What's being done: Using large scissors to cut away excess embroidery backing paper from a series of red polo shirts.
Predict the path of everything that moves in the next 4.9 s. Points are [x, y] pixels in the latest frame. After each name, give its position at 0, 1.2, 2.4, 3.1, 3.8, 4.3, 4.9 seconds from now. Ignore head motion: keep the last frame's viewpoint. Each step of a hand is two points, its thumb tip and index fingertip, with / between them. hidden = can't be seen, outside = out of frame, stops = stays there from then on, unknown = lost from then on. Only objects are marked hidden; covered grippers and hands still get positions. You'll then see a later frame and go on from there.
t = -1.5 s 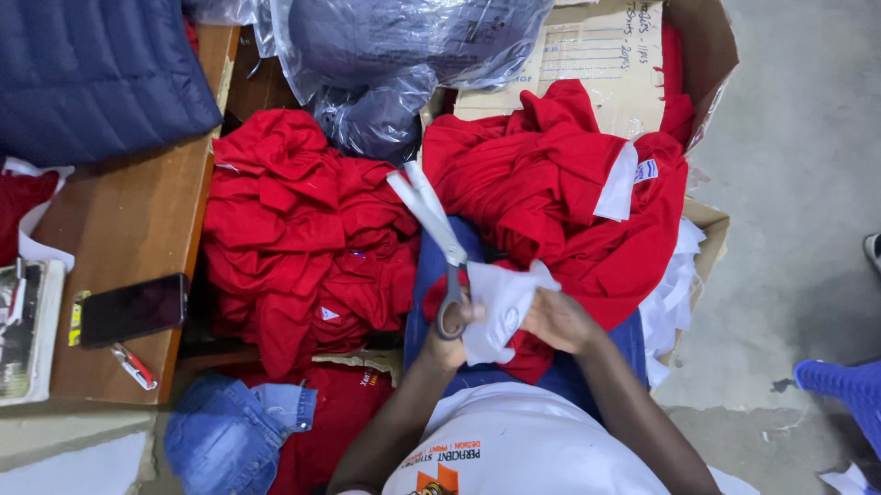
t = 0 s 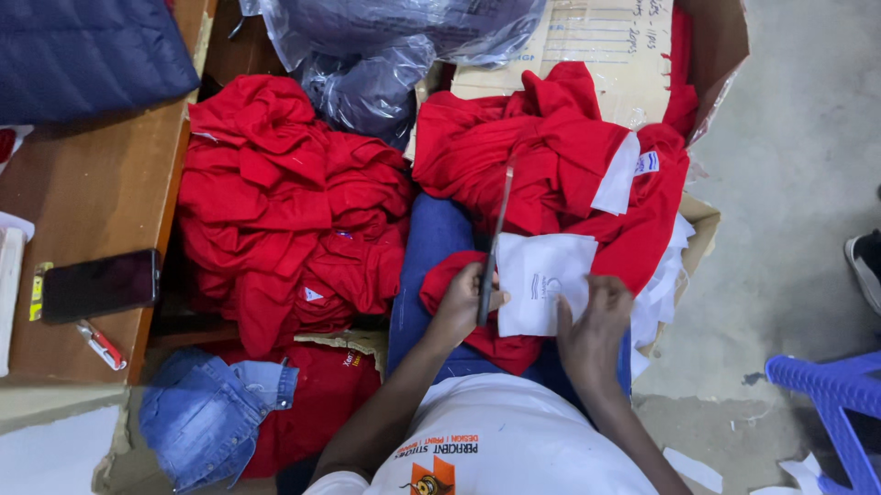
large black-handled scissors: [491, 258] [528, 191] [504, 334] [509, 332] [496, 324] [466, 342] [454, 351]
red polo shirt: [606, 268] [610, 278] [559, 277] [541, 275] [544, 268] [549, 269] [528, 260]
white embroidery backing paper: [544, 283] [558, 275] [581, 275] [571, 289] [553, 302] [573, 318] [525, 309]
left hand: [509, 297]/[498, 278] [550, 238]/[552, 223] [481, 369]/[475, 364] [496, 371]/[486, 363] [475, 359]/[469, 362] [417, 369]/[421, 358] [433, 397]/[426, 384]
right hand: [556, 296]/[581, 274] [515, 277]/[519, 287] [581, 287]/[580, 281] [560, 317]/[554, 315] [561, 301]/[553, 301] [570, 301]/[570, 298] [524, 319]/[542, 346]

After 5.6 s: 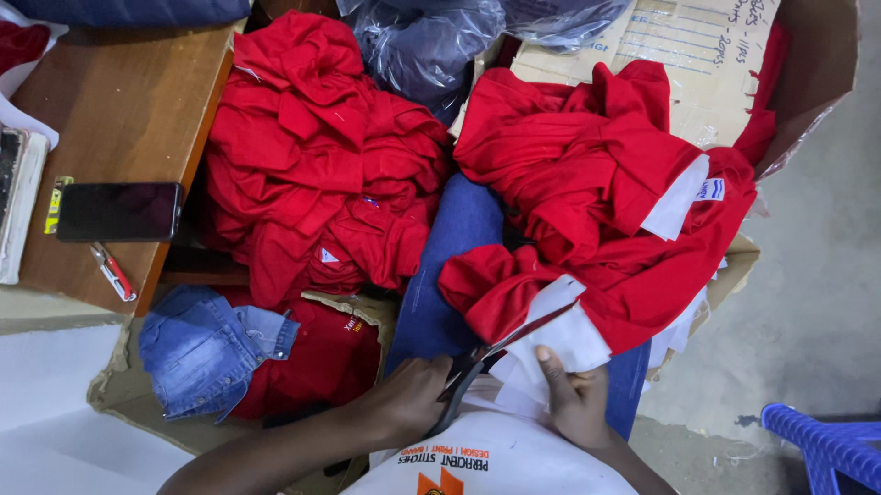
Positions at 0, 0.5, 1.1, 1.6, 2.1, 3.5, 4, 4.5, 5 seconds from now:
large black-handled scissors: [483, 355] [472, 355] [478, 362] [486, 356] [489, 355] [476, 365] [473, 372] [492, 354] [553, 254]
red polo shirt: [578, 272] [576, 287] [587, 286] [584, 283] [577, 282] [585, 290] [571, 289] [586, 291] [617, 300]
white embroidery backing paper: [553, 344] [559, 355] [603, 341] [579, 352] [572, 353] [573, 363] [543, 371] [545, 376] [706, 316]
left hand: [455, 399]/[441, 391] [429, 379]/[428, 368] [433, 396]/[435, 376] [452, 390]/[450, 372] [447, 390]/[444, 378] [439, 401]/[436, 383] [431, 409]/[428, 406] [449, 391]/[447, 377] [538, 298]/[527, 243]
right hand: [544, 349]/[544, 324] [563, 345]/[558, 331] [608, 342]/[596, 332] [590, 347]/[576, 334] [577, 348]/[559, 338] [581, 346]/[575, 344] [546, 362]/[558, 369] [538, 367]/[534, 367] [720, 307]/[725, 317]

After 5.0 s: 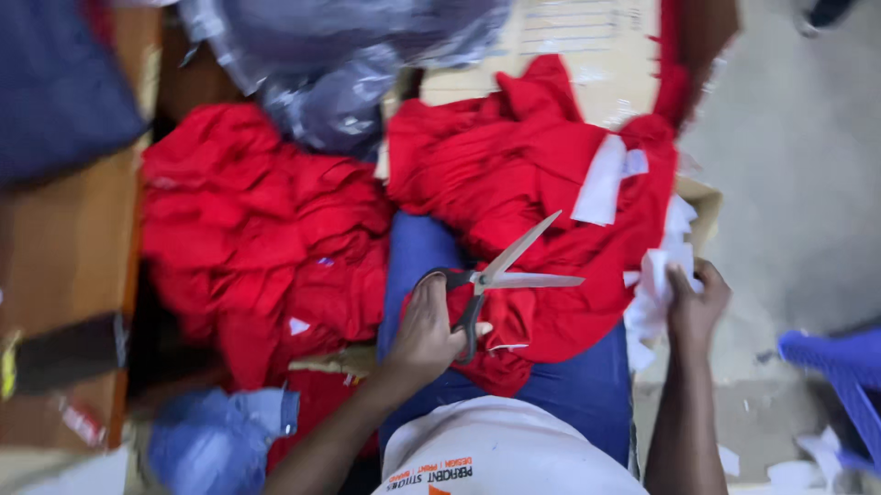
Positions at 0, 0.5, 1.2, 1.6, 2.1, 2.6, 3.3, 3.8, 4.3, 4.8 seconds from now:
large black-handled scissors: [480, 281] [473, 295] [458, 348] [212, 328] [171, 345] [293, 208] [207, 87] [480, 234] [279, 271] [397, 285]
red polo shirt: [544, 313] [564, 304] [536, 361] [395, 369] [302, 354] [256, 266] [242, 169] [236, 189] stops
white embroidery backing paper: [658, 282] [668, 250] hidden hidden hidden hidden hidden hidden hidden hidden
red polo shirt: [507, 154] [507, 154] [507, 154] [507, 154] [507, 154] [507, 154] [501, 175] [512, 183] [498, 215] [505, 204]
white embroidery backing paper: [599, 182] [599, 182] [599, 182] [599, 182] [599, 182] [599, 182] [580, 247] [518, 303] [379, 350] [477, 365]
left hand: [480, 328]/[454, 277] [464, 332]/[460, 299] [474, 428]/[463, 339] [382, 383]/[344, 352] [251, 330]/[171, 339] [274, 230]/[248, 203] [267, 108]/[222, 107] [522, 280]/[497, 241] [389, 312]/[392, 307] [448, 332]/[426, 335]
right hand: [668, 269]/[675, 278] [638, 265]/[663, 238] [510, 338]/[505, 337] [491, 354]/[496, 297] [337, 351]/[323, 351] [327, 260]/[322, 226] [568, 225]/[598, 203] [539, 275]/[533, 263] [627, 294]/[641, 263] [494, 339]/[482, 345]

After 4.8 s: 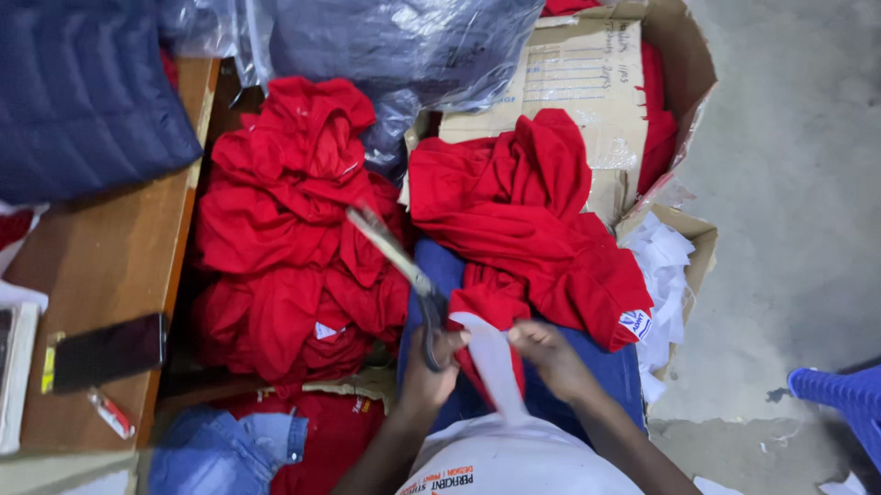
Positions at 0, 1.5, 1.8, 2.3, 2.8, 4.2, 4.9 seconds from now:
large black-handled scissors: [423, 286] [481, 279] [450, 271] [431, 291] [490, 272] [474, 356] [481, 366]
white embroidery backing paper: [491, 363] [543, 281] [517, 294] [505, 312] [503, 307] [515, 292] [519, 328]
left hand: [466, 332]/[445, 334] [503, 314]/[490, 297] [471, 312]/[478, 293] [475, 329]/[455, 313] [515, 323]/[504, 308] [449, 419]/[446, 412] [466, 403]/[456, 398]
right hand: [508, 337]/[497, 344] [557, 297]/[544, 274] [551, 285]/[545, 272] [542, 318]/[572, 286] [495, 354]/[507, 332] [535, 283]/[532, 297] [534, 344]/[533, 340]

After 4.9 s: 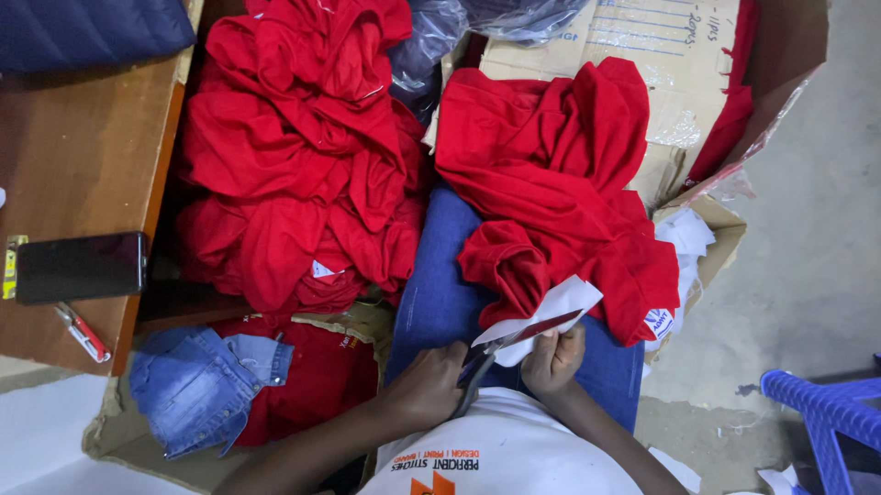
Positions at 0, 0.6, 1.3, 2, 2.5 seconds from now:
large black-handled scissors: [493, 346] [480, 334] [484, 354] [490, 352] [471, 368]
white embroidery backing paper: [544, 316] [543, 323] [577, 307] [561, 327] [593, 333]
left hand: [472, 384]/[461, 375] [434, 366]/[437, 356] [453, 395]/[446, 376] [445, 393]/[447, 381] [420, 395]/[429, 383]
right hand: [554, 332]/[552, 326] [584, 307]/[551, 301] [567, 331]/[556, 323] [544, 351]/[542, 349] [599, 354]/[590, 329]

